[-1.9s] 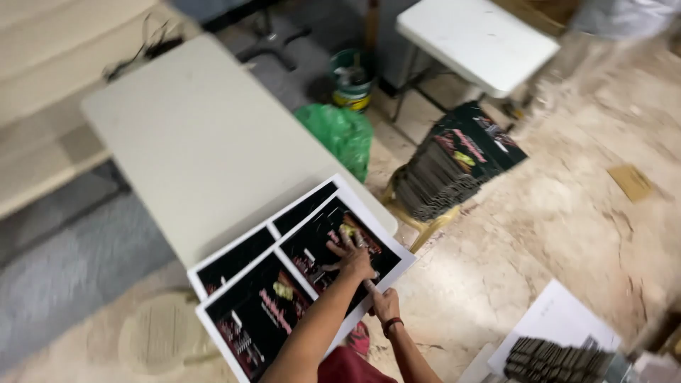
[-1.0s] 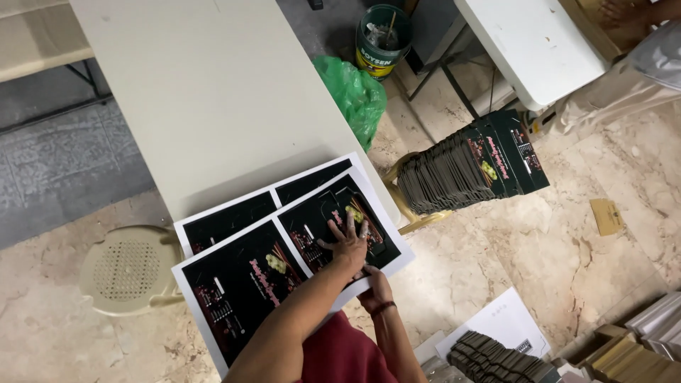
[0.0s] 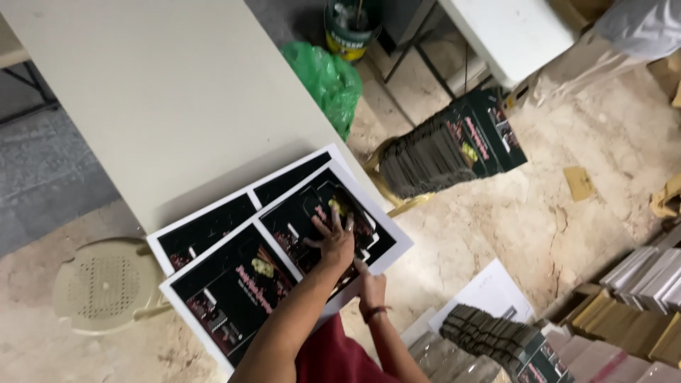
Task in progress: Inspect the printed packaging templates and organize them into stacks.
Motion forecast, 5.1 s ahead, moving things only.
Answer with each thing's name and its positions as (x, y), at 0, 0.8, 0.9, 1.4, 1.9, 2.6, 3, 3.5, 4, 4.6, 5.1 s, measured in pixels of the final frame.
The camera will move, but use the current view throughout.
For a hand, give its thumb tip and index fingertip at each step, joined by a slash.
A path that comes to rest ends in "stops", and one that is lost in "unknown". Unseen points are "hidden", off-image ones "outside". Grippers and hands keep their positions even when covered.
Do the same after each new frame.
printed sheet with white border (die-cut frame): (287, 266) (283, 274) (281, 266) (273, 276) (271, 285) (269, 282) (271, 283) (273, 280) stops
left hand: (344, 260)/(351, 218) (206, 260)/(198, 244) (202, 256)/(197, 238) (187, 281)/(181, 255) (169, 298)/(173, 282) (219, 367)/(237, 304) (204, 356)/(232, 294) (210, 348)/(228, 276) (293, 328)/(284, 268) (279, 306)/(290, 266) (288, 324)/(273, 277)
right hand: (355, 265)/(354, 276) (310, 326)/(310, 307) (287, 339)/(290, 318) (247, 362)/(246, 367) (232, 368)/outside (228, 368)/(221, 361) (230, 372)/(223, 375) (249, 357)/(238, 369) (283, 325)/(284, 338) (283, 320)/(285, 331) (285, 330)/(285, 336)

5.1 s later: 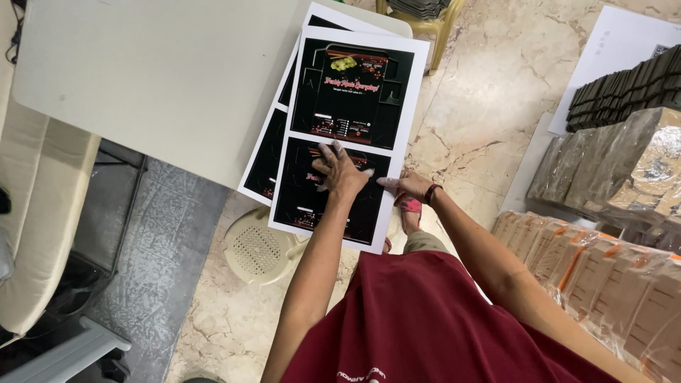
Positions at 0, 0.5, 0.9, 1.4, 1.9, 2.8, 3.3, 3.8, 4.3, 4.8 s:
printed sheet with white border (die-cut frame): (340, 145) (342, 147) (340, 148) (343, 148) (340, 146) (337, 142) (345, 148) (371, 157) (362, 132) (331, 151)
left hand: (372, 170)/(335, 144) (371, 172)/(331, 146) (375, 192)/(341, 156) (373, 192)/(342, 157) (360, 208)/(355, 167) (356, 204)/(365, 179) (310, 138)/(290, 119) (327, 133)/(321, 128) (317, 186)/(310, 176) (344, 221)/(362, 213)
right hand: (378, 181)/(382, 187) (380, 181)/(385, 191) (373, 199)/(379, 208) (367, 189)/(379, 202) (371, 188)/(386, 201) (355, 180)/(361, 184) (388, 162)/(399, 170) (417, 153)/(416, 156) (409, 77)/(414, 73) (383, 58)/(404, 27)

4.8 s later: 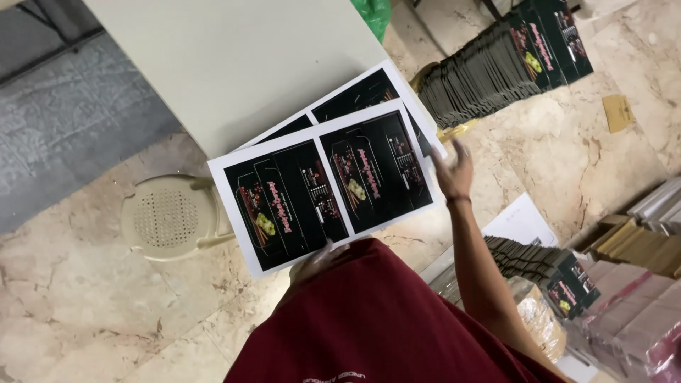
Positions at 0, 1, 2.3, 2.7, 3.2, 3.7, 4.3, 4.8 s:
printed sheet with white border (die-cut frame): (334, 186) (345, 165) (348, 182) (353, 176) (353, 177) (353, 172) (357, 171) (373, 162)
left hand: (302, 250)/(320, 251) (397, 176)/(365, 154) (409, 194)/(409, 148) (387, 177)/(411, 152) (389, 185)/(420, 170) (388, 186)/(410, 155) (400, 170)/(404, 157) (446, 183)/(438, 174)
right hand: (428, 149)/(451, 139) (438, 165)/(442, 175) (403, 195)/(399, 215) (408, 182)/(406, 205) (404, 186)/(402, 199) (402, 172)/(401, 173) (441, 165)/(437, 177) (470, 154)/(446, 168)

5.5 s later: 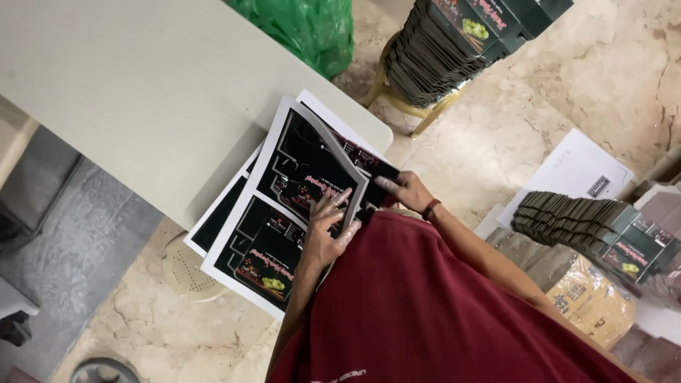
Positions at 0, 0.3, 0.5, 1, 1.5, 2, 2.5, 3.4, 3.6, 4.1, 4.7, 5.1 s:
printed sheet with white border (die-cut frame): (293, 213) (286, 211) (290, 208) (295, 209) (288, 221) (288, 219) (271, 235) (304, 207) (292, 214) (293, 214) (304, 212) (296, 223)
black die-cut box template: (356, 170) (370, 168) (399, 147) outside outside (489, 8) stops
left hand: (361, 224)/(352, 218) (361, 222)/(352, 221) (364, 217)/(356, 214) (386, 203)/(380, 194) (373, 204)/(371, 196) (393, 214)/(381, 191) (317, 244)/(268, 229) (249, 287)/(231, 294) (300, 262)/(275, 246) (333, 256)/(296, 219) (325, 277)/(305, 235) (314, 269)/(304, 232)
right hand: (379, 182)/(382, 194) (395, 176)/(395, 186) (443, 150)/(440, 157) outside outside/(551, 29) (344, 248)/(346, 231) (319, 245)/(341, 263) (351, 204)/(351, 207) (346, 220)/(348, 227) (329, 278)/(332, 283) (343, 270)/(344, 269) (316, 286)/(322, 289)

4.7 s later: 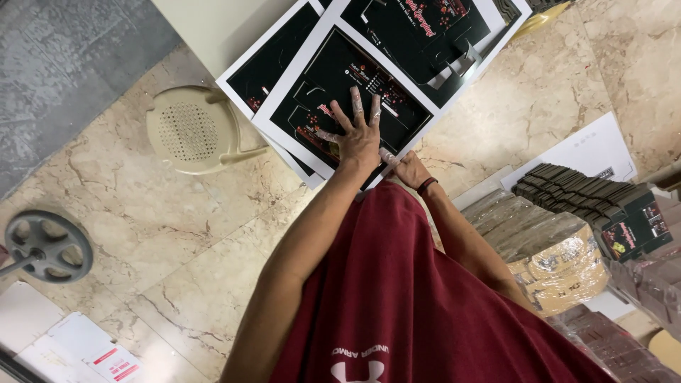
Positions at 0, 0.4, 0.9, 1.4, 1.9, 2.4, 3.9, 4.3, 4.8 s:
printed sheet with white border (die-cut frame): (386, 66) (391, 64) (396, 66) (379, 66) (383, 70) outside outside outside outside
black die-cut box template: hidden hidden hidden hidden hidden (369, 131) (369, 131) (369, 131) (344, 103)
left hand: (379, 158)/(375, 99) (371, 144)/(378, 92) (336, 164)/(329, 154) (354, 161)/(309, 175) (326, 168)/(300, 176) (261, 76)/(227, 78) outside (237, 49)/(190, 50) (332, 114)/(294, 121)
right hand: (387, 163)/(385, 164) (376, 160)/(375, 168) (426, 172)/(428, 181) outside outside outside outside outside (391, 82)/(386, 58)

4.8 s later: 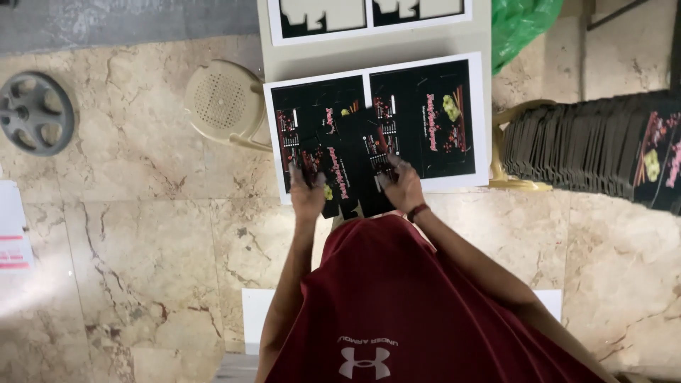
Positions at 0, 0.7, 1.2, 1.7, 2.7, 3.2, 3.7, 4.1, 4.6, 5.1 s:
printed sheet with white border (die-cut frame): (369, 13) (369, 13) (369, 13) (369, 13) (369, 13) (369, 13) outside outside stops
stack of printed packaging sheets: (375, 128) (375, 128) (375, 128) (375, 128) (364, 141) (363, 147) stops
black die-cut box template: (346, 168) (350, 156) (625, 190) (671, 161) (662, 158) stops
left hand: (325, 174)/(294, 162) (314, 168)/(315, 165) (594, 199)/(585, 150) (626, 133)/(670, 87) (278, 118)/(251, 119) (283, 135)/(260, 120) (267, 35)/(244, 28) (272, 33)/(255, 29) (272, 31)/(251, 28) (274, 28)/(254, 25)
right hand: (381, 178)/(387, 159) (414, 179)/(420, 144) outside outside (470, 129)/(480, 127) (461, 148)/(472, 158) (423, 31)/(424, 21) (417, 40)/(425, 32) (416, 53)/(419, 51) (416, 51)/(421, 51)

